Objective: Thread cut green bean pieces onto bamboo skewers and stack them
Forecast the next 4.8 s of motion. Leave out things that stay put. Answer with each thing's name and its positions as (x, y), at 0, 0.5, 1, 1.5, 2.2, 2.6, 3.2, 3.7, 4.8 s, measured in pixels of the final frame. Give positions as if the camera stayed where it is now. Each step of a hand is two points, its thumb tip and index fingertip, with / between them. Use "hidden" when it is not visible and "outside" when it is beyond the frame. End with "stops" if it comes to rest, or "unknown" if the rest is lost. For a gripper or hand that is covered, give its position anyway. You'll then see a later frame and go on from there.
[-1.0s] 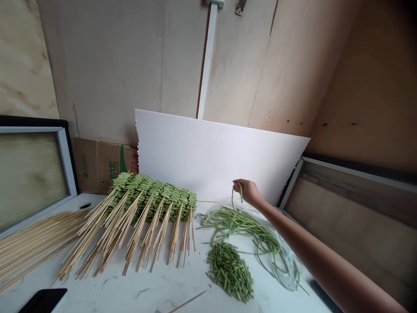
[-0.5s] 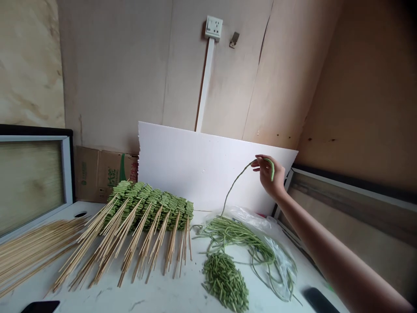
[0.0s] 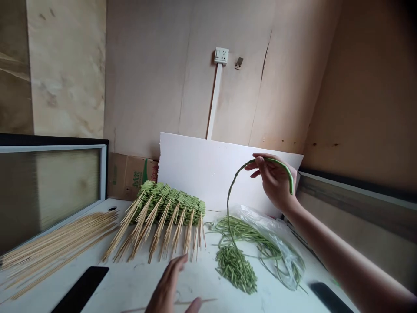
long green bean: (237, 173) (249, 234) outside outside outside outside outside outside outside
left hand: (189, 294)/(186, 258) (172, 259)/(173, 265) (152, 291)/(158, 284) outside outside outside outside outside outside
right hand: (259, 160)/(253, 157) (287, 219)/(271, 212) (251, 301)/(247, 292) outside outside outside outside outside (233, 260)/(235, 265)

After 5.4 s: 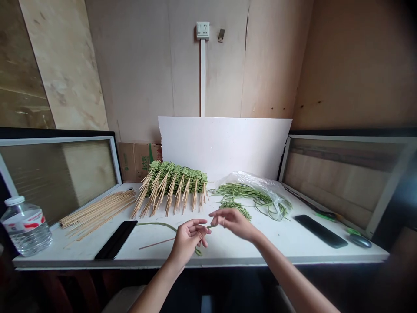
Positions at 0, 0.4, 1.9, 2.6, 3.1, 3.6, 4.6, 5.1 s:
long green bean: (173, 228) (176, 229) (178, 235) (177, 237) (174, 235) stops
left hand: (209, 226)/(208, 223) (216, 231)/(216, 231) (216, 236)/(215, 236) (215, 235)/(214, 246) (210, 232)/(215, 228) (214, 236)/(210, 230) (214, 237)/(216, 239) (210, 235)/(213, 241)
right hand: (216, 219)/(212, 220) (216, 230)/(216, 232) (220, 240)/(216, 233) (217, 235)/(219, 240) (237, 225)/(234, 225) (222, 231)/(218, 230) (215, 235)/(213, 237) (219, 229)/(218, 231)

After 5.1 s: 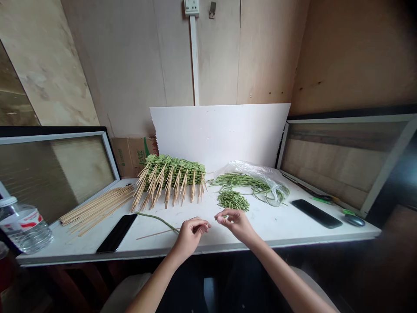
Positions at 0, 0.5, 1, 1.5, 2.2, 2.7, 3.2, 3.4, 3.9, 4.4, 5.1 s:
left hand: (208, 224)/(211, 229) (208, 224)/(211, 225) (208, 224)/(212, 224) (210, 228)/(210, 213) (207, 230)/(214, 236) (204, 222)/(211, 220) (208, 227)/(211, 217) (211, 231)/(216, 220) (209, 226)/(213, 225) (202, 229)/(212, 232) (205, 223)/(212, 219)
right hand: (217, 217)/(216, 219) (234, 209)/(234, 214) (234, 215)/(231, 215) (210, 230)/(210, 228) (211, 227)/(212, 231) (235, 209)/(231, 210) (220, 216)/(219, 221) (213, 227)/(212, 229) (211, 229)/(212, 229) (213, 224)/(215, 230) (234, 207)/(237, 219)

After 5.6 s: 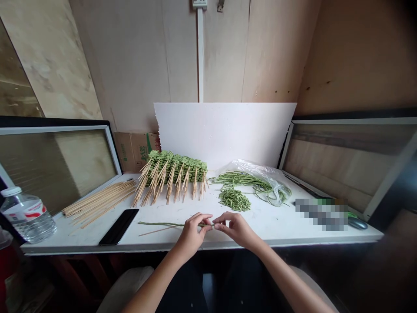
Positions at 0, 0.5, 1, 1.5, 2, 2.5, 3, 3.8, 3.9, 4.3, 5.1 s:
long green bean: (175, 224) (173, 220) (174, 227) (172, 226) (172, 227) (173, 228) (174, 228) (174, 227) (176, 228) (178, 230) (177, 234)
left hand: (211, 224)/(213, 216) (210, 224)/(214, 224) (210, 226)/(214, 233) (208, 217)/(210, 222) (206, 220)/(213, 219) (208, 222)/(214, 223) (209, 223)/(213, 217) (210, 225)/(214, 225) (208, 226)/(213, 231) (206, 229)/(211, 238) (211, 226)/(210, 240)
right hand: (215, 224)/(214, 222) (213, 224)/(213, 224) (213, 226)/(214, 229) (233, 206)/(231, 207) unknown

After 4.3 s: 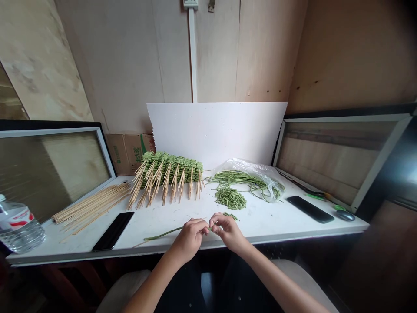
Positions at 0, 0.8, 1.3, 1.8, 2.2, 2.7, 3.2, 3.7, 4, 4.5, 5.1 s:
long green bean: (173, 230) (173, 235) (168, 234) (169, 234) (170, 235) (194, 229) (196, 231) (190, 232) (171, 230) (172, 229) (166, 227)
left hand: (202, 228)/(207, 237) (207, 225)/(206, 238) (204, 223)/(212, 220) (205, 223)/(211, 221) (206, 225)/(211, 223) (206, 226)/(210, 221) (211, 228)/(211, 217) (205, 220)/(209, 218) (204, 222)/(210, 227) (201, 223)/(207, 232) (196, 218)/(205, 216)
right hand: (209, 225)/(210, 229) (210, 223)/(210, 227) (234, 207)/(232, 208) unknown

